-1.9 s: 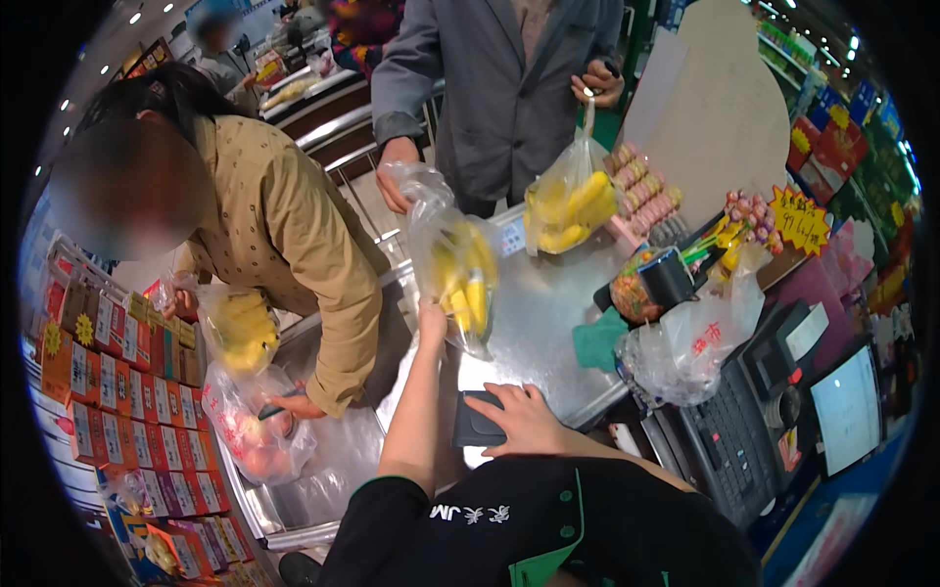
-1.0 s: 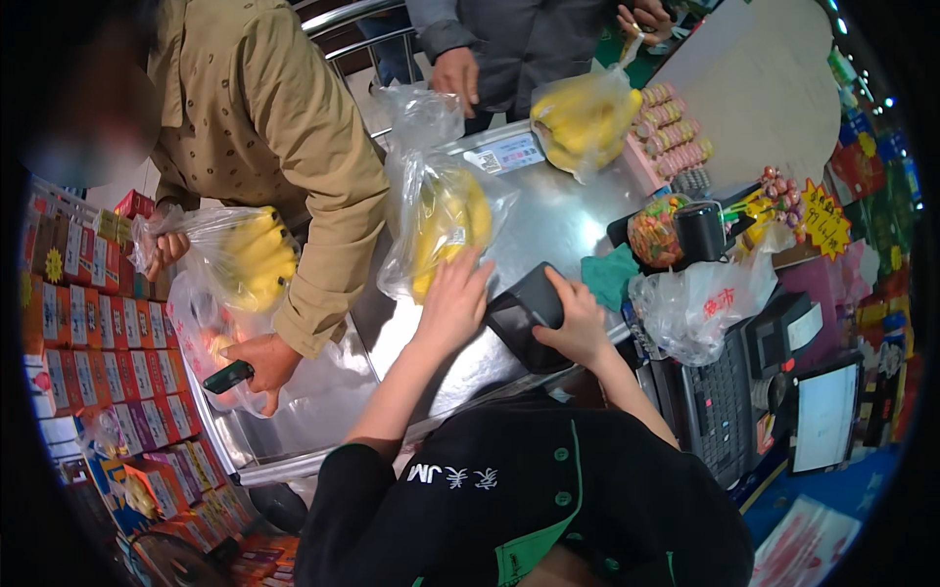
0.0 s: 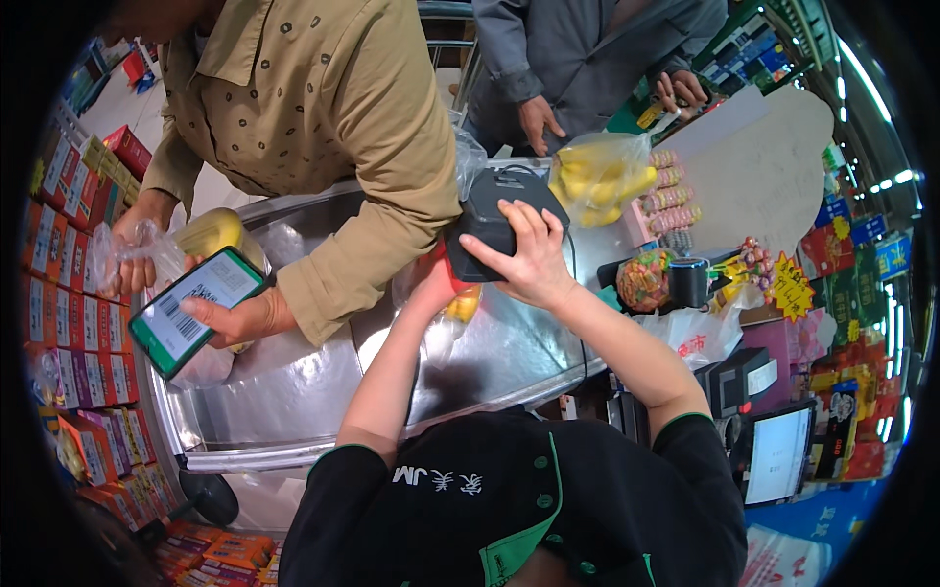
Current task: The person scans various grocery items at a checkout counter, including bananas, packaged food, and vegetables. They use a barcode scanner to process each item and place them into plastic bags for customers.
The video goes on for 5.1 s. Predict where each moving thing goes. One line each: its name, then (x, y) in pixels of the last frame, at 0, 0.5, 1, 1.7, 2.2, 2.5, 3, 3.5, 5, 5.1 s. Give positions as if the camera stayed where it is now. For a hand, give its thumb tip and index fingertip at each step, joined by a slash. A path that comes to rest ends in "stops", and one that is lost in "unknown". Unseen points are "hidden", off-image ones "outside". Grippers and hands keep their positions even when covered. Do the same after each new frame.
black barcode scanner: (504, 220) (485, 206) (529, 244) (571, 313) (585, 236) (588, 231) (543, 318) (570, 304) (560, 339) (552, 335)
bananas in a loose clear bag: (460, 298) (460, 284) (463, 247) (458, 241) (458, 241) (458, 241) (458, 241) (460, 244) (456, 252) (456, 252)
left hand: (483, 271)/(469, 238) (478, 255)/(473, 222) (479, 278)/(464, 235) (548, 261)/(557, 257) (565, 191)/(553, 204) (557, 195)/(556, 223) (515, 266)/(522, 275) (499, 273)/(496, 264) (538, 373)/(565, 321) (535, 368)/(563, 318)
right hand: (493, 269)/(467, 240) (469, 244)/(445, 226) (531, 284)/(561, 224) (610, 305)/(589, 299) (615, 237)/(597, 226) (620, 220)/(601, 210) (589, 299)/(556, 305) (576, 323)/(609, 261) (585, 335)/(587, 326) (577, 341)/(578, 331)

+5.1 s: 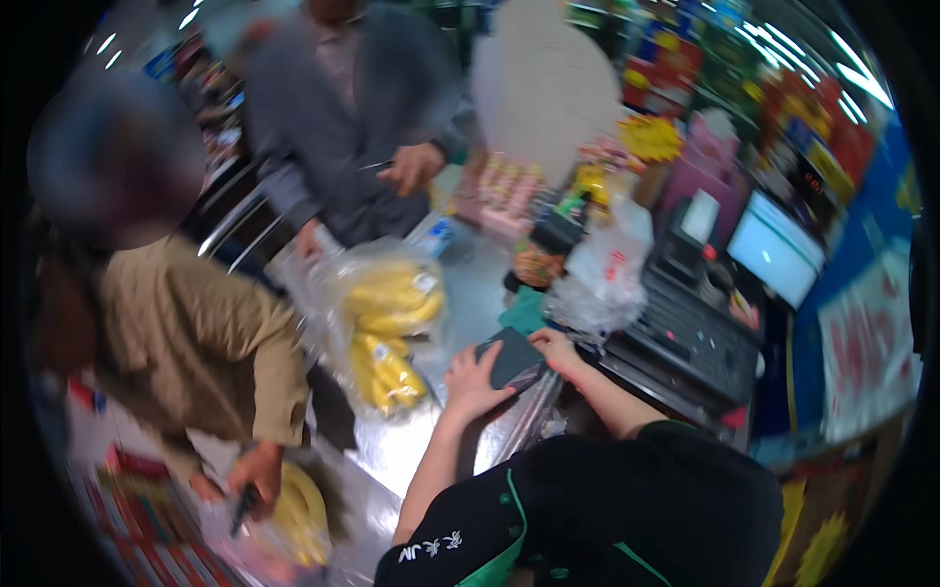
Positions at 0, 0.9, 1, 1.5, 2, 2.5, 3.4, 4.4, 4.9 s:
black barcode scanner: (511, 361) (497, 381) (505, 386) (480, 377) (480, 377) (480, 377) (492, 382) (497, 385) (490, 389)
left hand: (513, 396)/(500, 345) (507, 402)/(486, 353) (506, 398)/(485, 351) (544, 397)/(538, 360) (542, 393)/(535, 357) (537, 403)/(529, 362) (517, 428)/(516, 391) (537, 353)/(527, 345) (533, 352)/(520, 345)
right hand: (539, 346)/(533, 339) (492, 337)/(490, 335) (484, 349)/(483, 346) (492, 376)/(493, 361) (498, 369)/(493, 356) (496, 365)/(491, 356) (499, 357)/(494, 352) (689, 413)/(692, 403) (584, 400)/(581, 388)

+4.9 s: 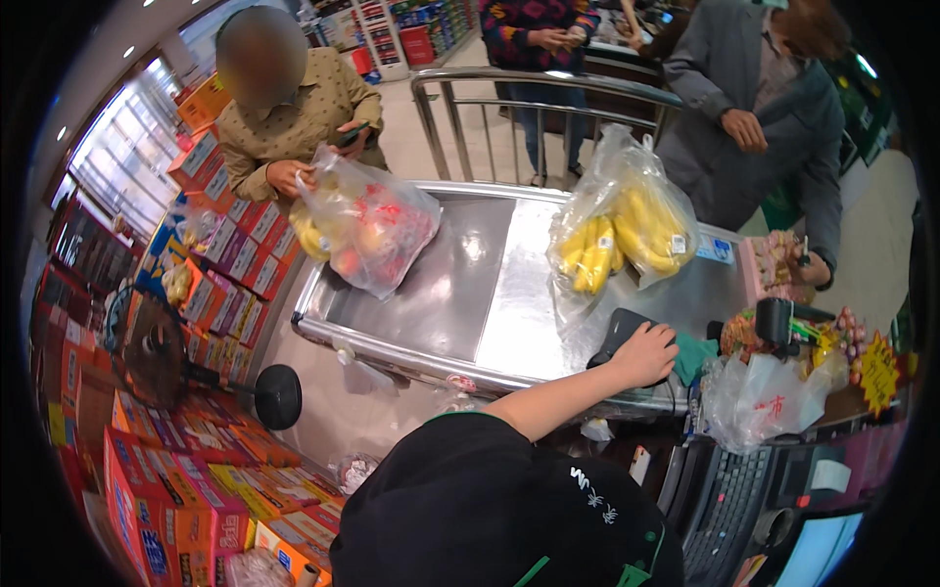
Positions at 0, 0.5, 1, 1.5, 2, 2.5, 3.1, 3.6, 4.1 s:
red-printed plastic bag with apples: (380, 232) (380, 232) (380, 232) (380, 232) (391, 225) (371, 229) (376, 272) (377, 252) (380, 259)
left hand: (669, 365)/(670, 351) (671, 364)/(671, 352) (671, 367)/(674, 353) (500, 258)/(485, 235) (376, 192)/(352, 184) (356, 282)/(354, 279) (329, 290)/(332, 283) (355, 274)/(361, 264) (365, 273)/(373, 267)
right hand: (635, 451)/(645, 445) (641, 443)/(651, 438) (641, 440)/(650, 436) (627, 455)/(637, 450) (512, 405)/(523, 393) (368, 249)/(360, 237) (389, 230)/(389, 228) (407, 231)/(412, 220) (399, 256)/(405, 233)

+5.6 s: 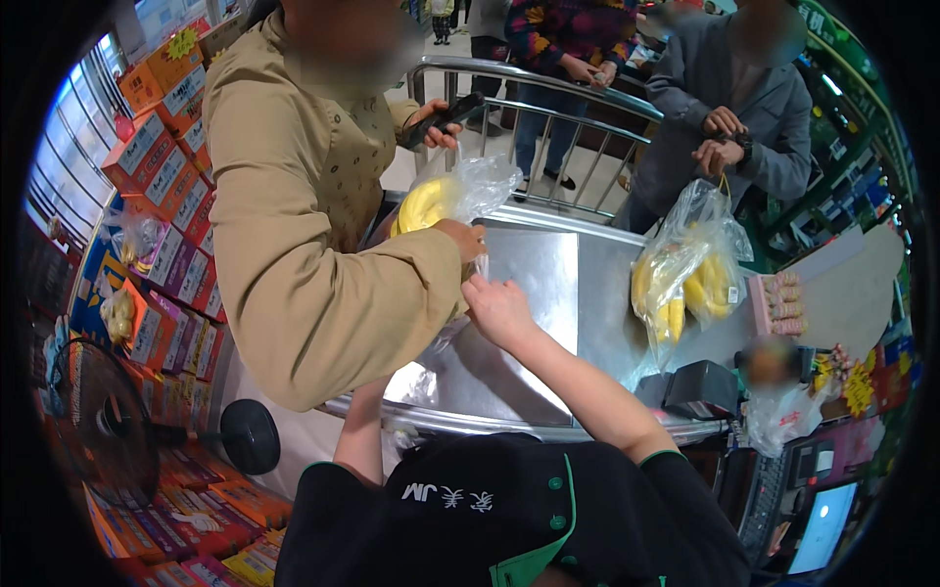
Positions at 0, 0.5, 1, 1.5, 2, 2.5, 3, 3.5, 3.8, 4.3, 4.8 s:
red-printed plastic bag with apples: (467, 279) (433, 288) (423, 296) (409, 299) (424, 317) (408, 279) (421, 277) (458, 270) stops
left hand: (400, 335)/(405, 322) (408, 326)/(411, 319) (407, 328)/(412, 320) (399, 324)/(403, 316) (384, 317)/(389, 312) (312, 251)/(316, 258) (349, 235)/(339, 223) (653, 360)/(662, 355) (675, 345)/(679, 345) (699, 394)/(703, 394) (677, 392)/(678, 392)
right hand: (470, 305)/(471, 299) (472, 308)/(474, 300) (475, 307)/(476, 303) (471, 306)/(470, 303) (474, 295)/(470, 293) (477, 302)/(467, 272) (711, 370)/(719, 358) (738, 585)/outside outside unknown

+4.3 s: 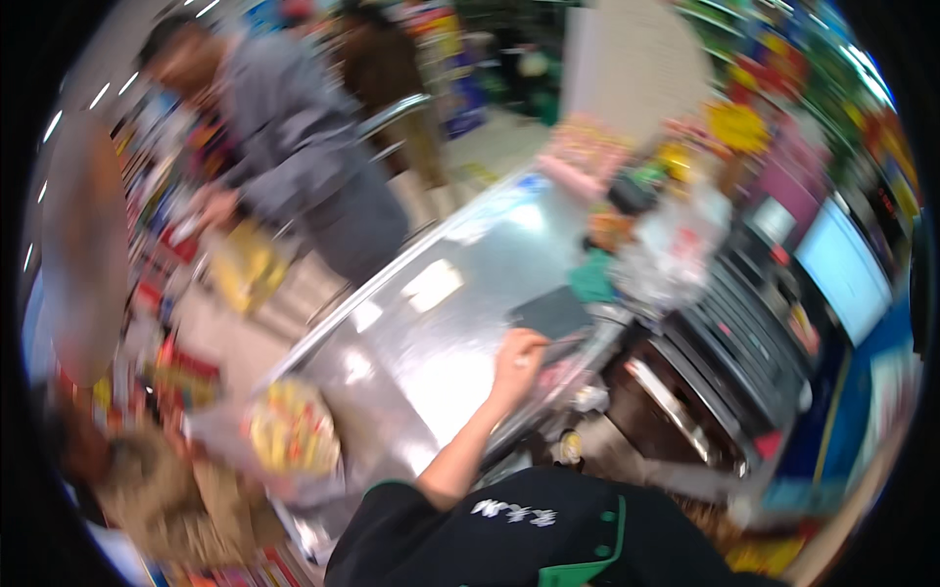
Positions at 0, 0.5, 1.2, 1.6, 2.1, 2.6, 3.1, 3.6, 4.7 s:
red-printed plastic carrier bag: hidden hidden (404, 399) (414, 395) (451, 362) (424, 383) (427, 421) (442, 419) (390, 403)
left hand: (539, 349)/(543, 346) (509, 373)/(513, 369) (352, 423)/(349, 409) (342, 434)/(341, 428) (389, 375)/(384, 364) (356, 423)/(359, 412) (368, 455)/(355, 453) (408, 437)/(410, 441) (326, 443)/(332, 447)
right hand: (878, 402)/(879, 403) (865, 343)/(865, 340) (471, 383)/(470, 367) (463, 361)/(470, 342) (518, 305)/(511, 309) (492, 359)/(483, 358) (464, 379)/(469, 379) (444, 428)/(458, 419) (441, 334)/(436, 327)

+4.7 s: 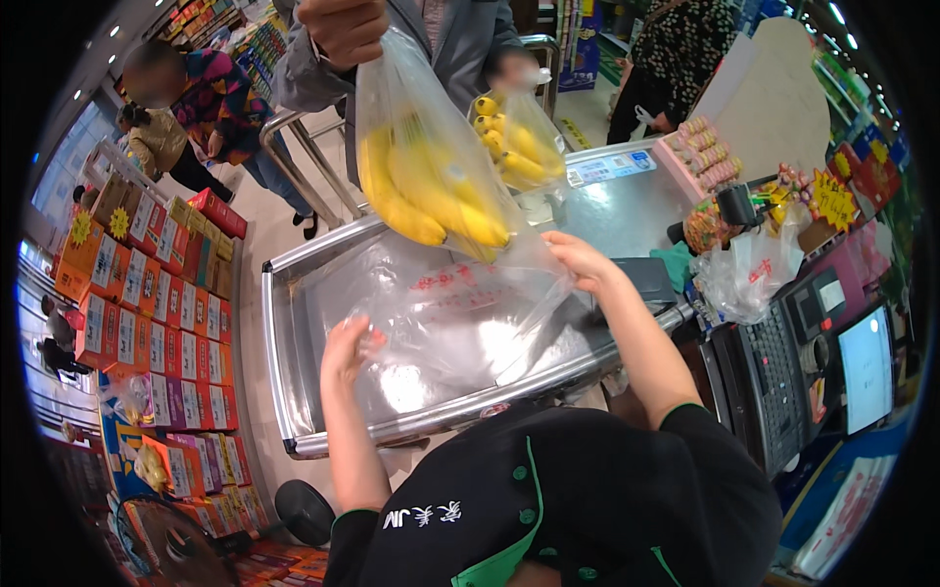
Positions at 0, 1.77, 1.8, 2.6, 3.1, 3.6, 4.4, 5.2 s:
bananas in a loose clear bag: (429, 188) (463, 278) (465, 278) (481, 254) (506, 261) (497, 261) (498, 254) hidden
red-printed plastic carrier bag: (455, 301) (487, 255) (487, 255) (506, 224) (515, 237) (521, 232) (547, 223) (547, 223)
left hand: (366, 320)/(369, 328) (405, 242)/(414, 219) (409, 243)/(419, 220) (395, 238)/(411, 224) (481, 203)/(491, 202) (459, 198)/(467, 201) (553, 263)/(545, 224) (668, 177)/(650, 161)
right hand: (537, 251)/(531, 244) (588, 199)/(585, 200) (588, 199)/(584, 199) (589, 183)/(580, 178) (500, 219)/(501, 188) (645, 196)/(655, 178) (597, 297)/(601, 285) (610, 321)/(609, 280)

